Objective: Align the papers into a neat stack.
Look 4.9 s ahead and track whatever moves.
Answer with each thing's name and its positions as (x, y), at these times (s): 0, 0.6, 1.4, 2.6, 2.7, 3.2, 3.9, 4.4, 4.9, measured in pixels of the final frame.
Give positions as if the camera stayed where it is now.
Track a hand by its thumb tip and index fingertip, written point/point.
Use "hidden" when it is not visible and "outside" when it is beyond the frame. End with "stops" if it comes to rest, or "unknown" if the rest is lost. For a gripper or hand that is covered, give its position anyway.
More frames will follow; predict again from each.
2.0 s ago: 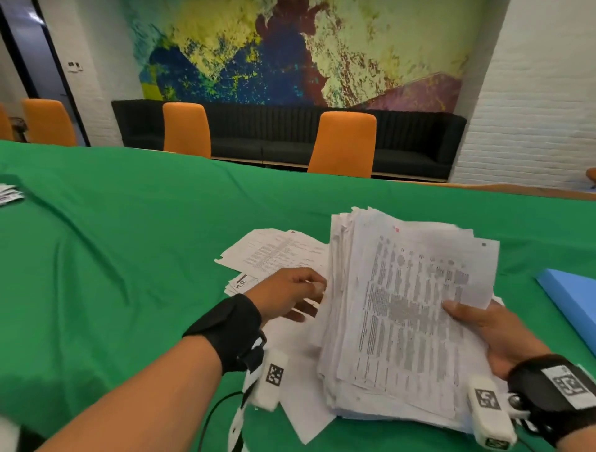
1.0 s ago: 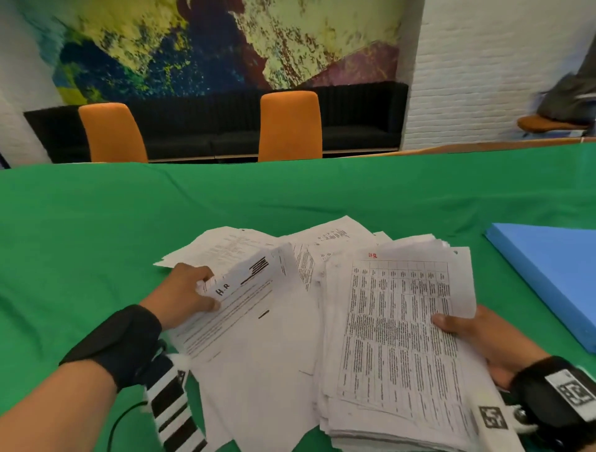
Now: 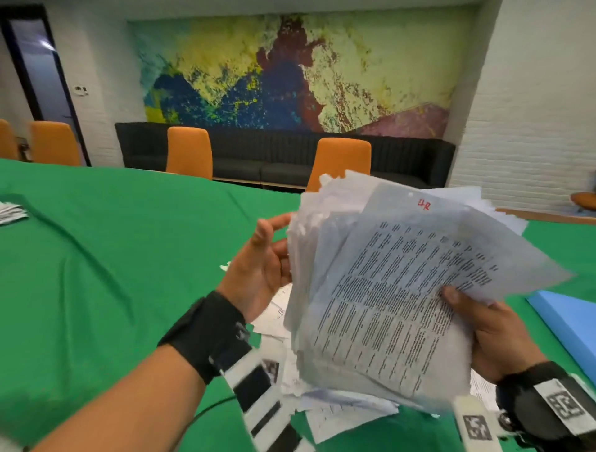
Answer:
thick stack of printed papers: (391, 294) (392, 253) (380, 304) hidden hidden hidden hidden hidden (406, 341)
sheet with printed table: (269, 270) (269, 270) (269, 270) (269, 270) (269, 270) (269, 270) (269, 270) (282, 276) (298, 283)
sheet with dense text columns: hidden hidden hidden (419, 327) hidden hidden hidden (369, 352) (369, 352)
left hand: (284, 222)/(306, 223) (341, 265)/(317, 238) (341, 301)/(324, 276) unknown
right hand: (445, 295)/(435, 275) (418, 285)/(419, 262) (412, 315)/(407, 314) unknown

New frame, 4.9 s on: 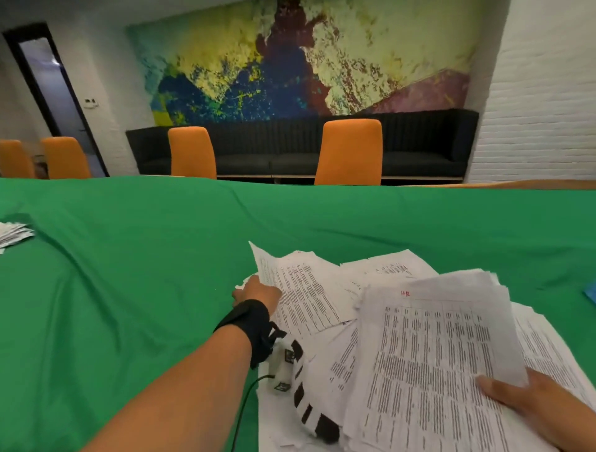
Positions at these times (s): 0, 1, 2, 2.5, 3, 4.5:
thick stack of printed papers: (433, 368) (461, 284) (531, 408) (539, 340) (430, 358) (388, 343)
sheet with printed table: (303, 291) (290, 279) hidden hidden hidden hidden
sheet with dense text columns: (337, 363) (337, 363) (384, 368) (364, 346) (308, 366) hidden
left hand: (277, 290)/(268, 286) (277, 287)/(265, 214) (350, 314)/(312, 287) (326, 310)/(325, 300) (301, 348)/(303, 339) (339, 330)/(303, 275)
right hand: (480, 384)/(466, 372) (523, 305)/(491, 279) (594, 429)/(578, 413) outside/(575, 344) (491, 354)/(465, 322) (436, 358)/(435, 313)

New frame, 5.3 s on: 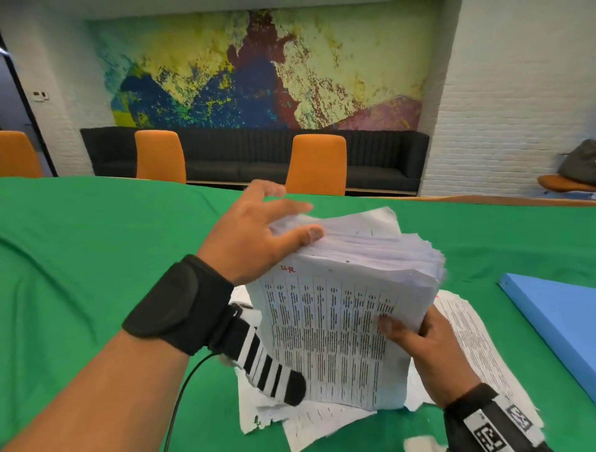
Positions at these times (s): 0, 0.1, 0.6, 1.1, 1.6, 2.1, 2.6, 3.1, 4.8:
thick stack of printed papers: (340, 312) (339, 313) (334, 290) (492, 308) (526, 379) (488, 301) (365, 359) (361, 363) (401, 267)
form sheets headed H.R.: hidden hidden hidden (263, 284) (276, 292) (312, 350) (269, 373) (273, 346) hidden
left hand: (318, 230)/(310, 207) (299, 218)/(296, 222) (296, 274)/(251, 221) (343, 272)/(313, 235) (323, 327)/(317, 301) (337, 422)/(347, 382) (260, 338)/(248, 348) (279, 331)/(284, 326) (202, 390)/(238, 393)
right hand: (378, 327)/(380, 303) (377, 333)/(378, 304) (375, 314)/(373, 291) (533, 312)/(525, 289) (575, 386)/(564, 364) (541, 307)/(521, 286) (400, 356)/(387, 335) (398, 353)/(386, 332) (445, 284)/(406, 268)

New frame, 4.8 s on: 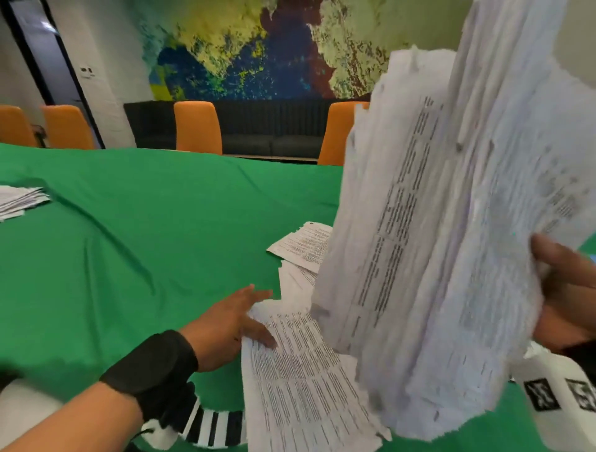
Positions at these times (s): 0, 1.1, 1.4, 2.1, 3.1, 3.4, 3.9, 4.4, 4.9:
thick stack of printed papers: (452, 233) (395, 274) (420, 260) (417, 270) (418, 269) (508, 314) (505, 344) (504, 348) (526, 309)
worn printed sheet: (303, 245) (303, 245) (303, 245) (303, 245) (303, 245) (339, 256) (327, 253) (344, 279) (339, 306)
left hand: (247, 338)/(281, 343) (341, 268)/(348, 234) (366, 239)/(363, 214) (366, 262)/(343, 222) (383, 247)/(348, 206) (330, 245)/(337, 229) (336, 265)/(353, 268) (356, 323)/(365, 309) (305, 323)/(327, 339)
right hand: (501, 251)/(457, 234) (437, 285)/(433, 252) (478, 271)/(473, 243) (469, 278)/(478, 237) (460, 286)/(457, 271) (551, 307)/(545, 278) (559, 342)/(549, 321) (562, 343)/(551, 321) (590, 298)/(565, 275)

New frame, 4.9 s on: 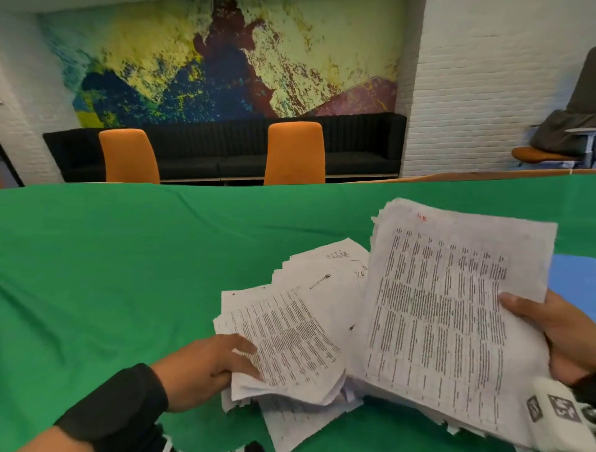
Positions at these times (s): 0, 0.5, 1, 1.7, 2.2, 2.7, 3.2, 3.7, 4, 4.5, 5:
thick stack of printed papers: (452, 317) (343, 278) (317, 362) (300, 362) (325, 360) (367, 371) (364, 369) (361, 368) (359, 367) (352, 351) (487, 326)
worn printed sheet: (284, 340) (245, 404) (237, 347) hidden hidden hidden hidden hidden hidden hidden hidden
sheet with blank back: hidden hidden hidden (235, 247) (211, 322) (188, 314) (223, 335) (253, 354) (270, 364) hidden hidden
left hand: (242, 372)/(266, 386) (204, 365)/(206, 347) (253, 356)/(254, 347) (224, 370)/(239, 339) (187, 338)/(213, 335) (156, 326)/(170, 308) unknown
right hand: (499, 299)/(478, 279) (398, 271)/(378, 247) (358, 339)/(350, 319) (351, 341)/(336, 315) (368, 330)/(356, 299) (405, 350)/(394, 338) unknown

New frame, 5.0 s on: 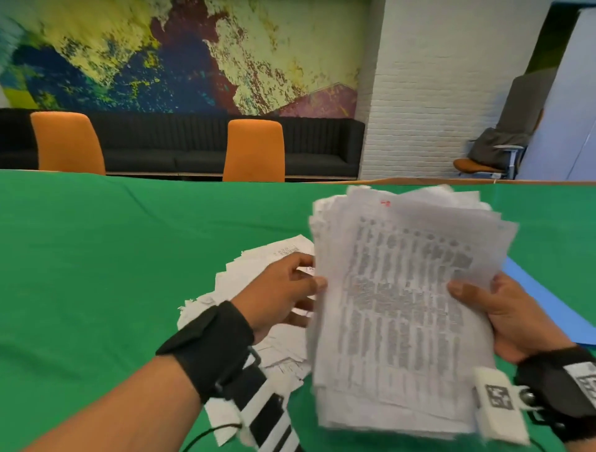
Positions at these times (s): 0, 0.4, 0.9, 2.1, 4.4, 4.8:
thick stack of printed papers: (405, 308) (476, 357) (465, 320) (414, 360) (305, 282) (261, 354)
loose printed sheets: hidden (211, 324) (211, 324) (211, 324) (178, 378) (166, 353)
left hand: (323, 282)/(325, 267) (329, 290)/(313, 285) (329, 304)/(338, 292) (265, 290)/(235, 275) (123, 357)/(104, 356) (158, 356)/(169, 346)
right hand: (452, 291)/(440, 267) (519, 349)/(508, 329) (516, 312)/(497, 289) (452, 339)/(439, 324) (351, 252)/(332, 226) (286, 317)/(281, 309)

